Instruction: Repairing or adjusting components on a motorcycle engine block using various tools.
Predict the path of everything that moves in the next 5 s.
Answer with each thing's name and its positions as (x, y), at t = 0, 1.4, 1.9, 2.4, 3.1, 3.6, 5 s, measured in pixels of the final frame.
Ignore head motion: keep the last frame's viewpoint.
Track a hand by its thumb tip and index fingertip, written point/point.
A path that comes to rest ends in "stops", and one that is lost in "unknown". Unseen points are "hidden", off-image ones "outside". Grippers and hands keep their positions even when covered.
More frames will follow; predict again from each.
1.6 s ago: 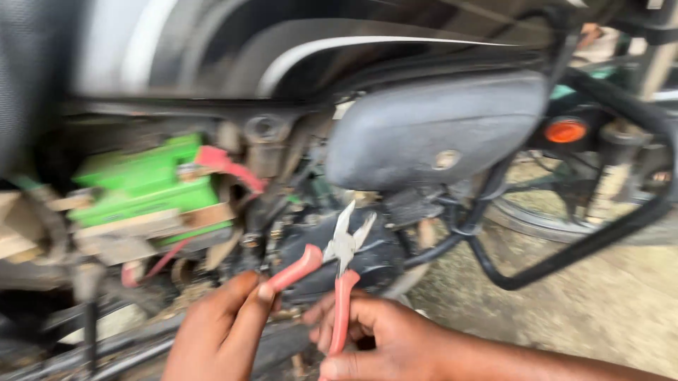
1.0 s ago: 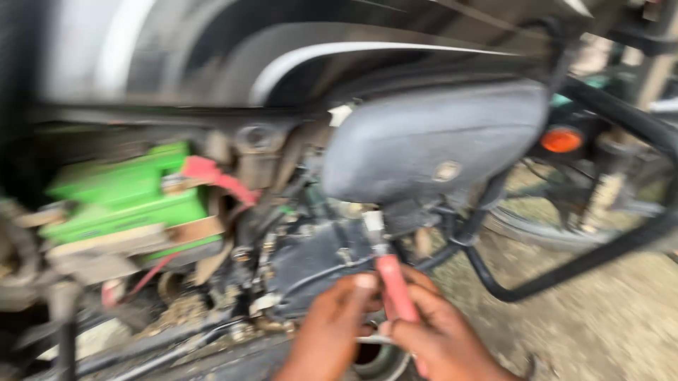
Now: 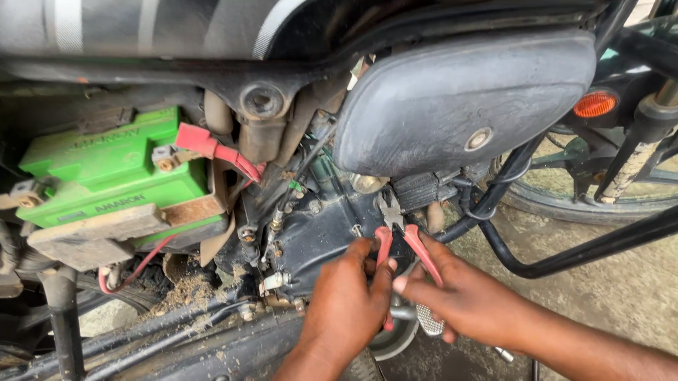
red-handled pliers: (395, 225) (395, 220) (399, 229) (400, 236) (406, 210) (394, 223) (393, 224)
left hand: (392, 264)/(383, 249) (404, 258)/(383, 240) (422, 267)/(412, 268) (420, 266)/(408, 266) (422, 265)/(407, 246) (390, 279)/(384, 270) (385, 256)/(383, 287)
right hand: (400, 288)/(409, 237) (381, 296)/(423, 224) (428, 302)/(424, 221) (420, 288)/(405, 252) (425, 254)/(399, 231) (429, 263)/(413, 252) (376, 326)/(425, 222)

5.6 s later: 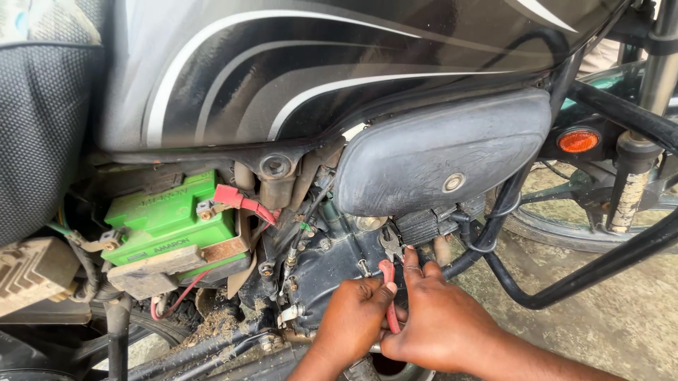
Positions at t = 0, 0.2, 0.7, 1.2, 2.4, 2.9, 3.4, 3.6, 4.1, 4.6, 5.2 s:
red-handled pliers: (394, 254) (396, 254) (409, 258) (426, 227) hidden hidden hidden hidden hidden outside outside
left hand: (392, 285)/(400, 308) (398, 286)/(406, 304) (436, 324)/(438, 340) (374, 298)/(376, 291) (385, 342)/(381, 329) unknown
right hand: (392, 341)/(419, 249) (396, 343)/(418, 249) (461, 331)/(416, 243) (471, 228)/(449, 204) unknown

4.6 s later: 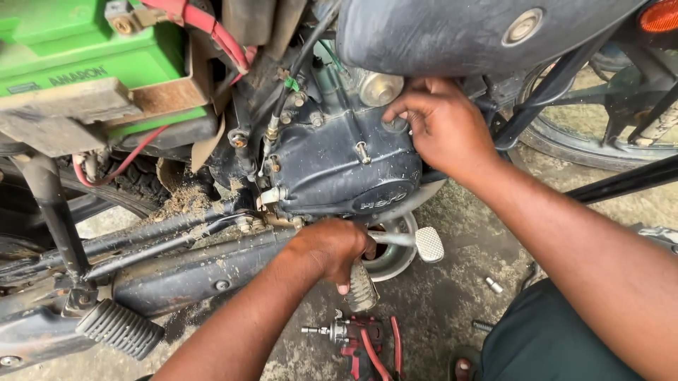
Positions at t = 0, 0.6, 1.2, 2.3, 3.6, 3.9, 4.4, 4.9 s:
dark green plastic side panel: (655, 235) (655, 235) (655, 235) (671, 272) (503, 219) stops
left hand: (341, 295)/(372, 258) (355, 186)/(368, 171) (333, 167)/(341, 156) (365, 172)/(355, 156) (341, 281)/(352, 257) (346, 311)/(352, 292) (355, 300)/(354, 289) (357, 293)/(358, 285)
right hand: (408, 118)/(392, 117) (396, 126)/(403, 107) (407, 151)/(413, 113) (560, 286)/(570, 282) outside/(521, 351) outside/(526, 351) (492, 348)/(493, 332) (528, 333)/(515, 335)

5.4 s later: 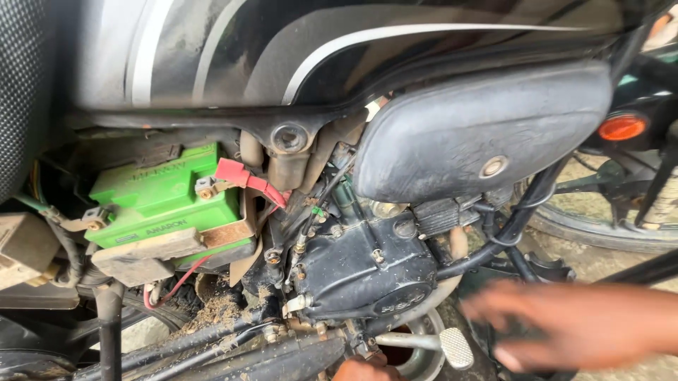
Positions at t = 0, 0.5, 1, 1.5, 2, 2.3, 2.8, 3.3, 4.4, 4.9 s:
long steel bolt: hidden hidden (418, 235) (424, 251) (459, 284) (516, 344) hidden hidden (513, 356) (513, 356)
left hand: (394, 376)/outside (392, 378)/(388, 380) outside outside outside/(384, 378) outside/(383, 379) outside (394, 378)/outside outside outside
right hand: (500, 363)/(463, 316) (433, 245)/(425, 234) (430, 253)/(433, 248) (437, 270)/(432, 256) (486, 317)/(492, 309) (537, 361)/(537, 360) (529, 344)/(519, 331) (512, 299)/(507, 289) (416, 218)/(413, 215) (413, 231)/(409, 214)

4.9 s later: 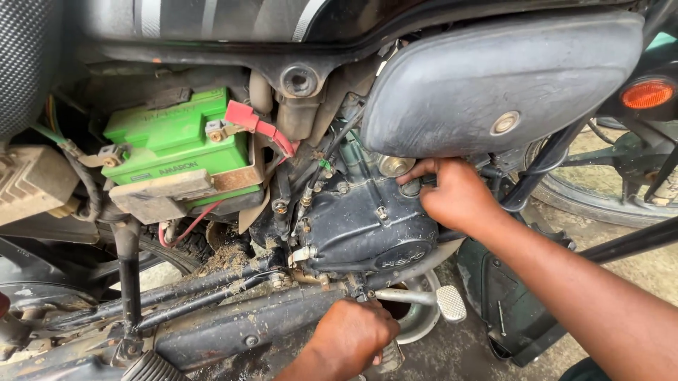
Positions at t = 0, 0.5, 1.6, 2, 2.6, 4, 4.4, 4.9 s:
round dark oil filler cap: (410, 187) (408, 187) (417, 186) (416, 184) (431, 178) (502, 261) (505, 319) hidden
left hand: (376, 359)/(382, 339) (360, 242)/(370, 230) (312, 221)/(319, 203) (317, 227)/(321, 211) (316, 226)/(323, 213) (316, 234)/(325, 220) (318, 226)/(326, 215) (313, 229)/(319, 212)
right hand: (416, 194)/(413, 177) (403, 198)/(410, 173) (413, 197)/(420, 164) (405, 194)/(425, 165) (413, 190)/(427, 170) (504, 277)/(471, 244) (516, 328)/(493, 318) (472, 336)/(464, 324)

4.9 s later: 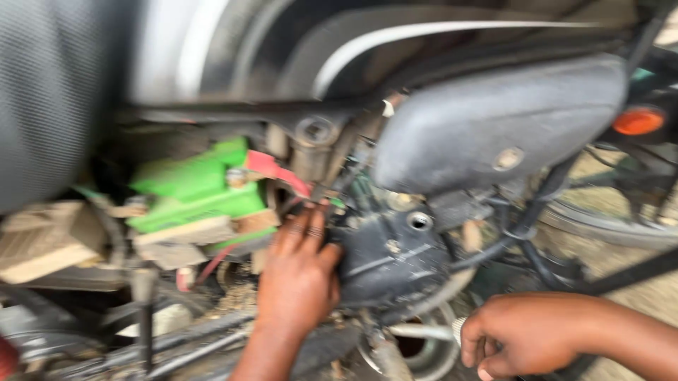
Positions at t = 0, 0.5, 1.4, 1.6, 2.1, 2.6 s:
steel cover bolt: (393, 248) (401, 240) (531, 344) (525, 349) hidden hidden
left hand: (325, 269)/(330, 252) (308, 275)/(326, 242) (340, 296)/(330, 288) (371, 316)/(359, 313) outside outside
right hand: (490, 378)/(481, 365) (410, 270)/(396, 244) (544, 346)/(538, 337) (534, 339)/(529, 337) (484, 300)/(480, 285) outside/(480, 368)

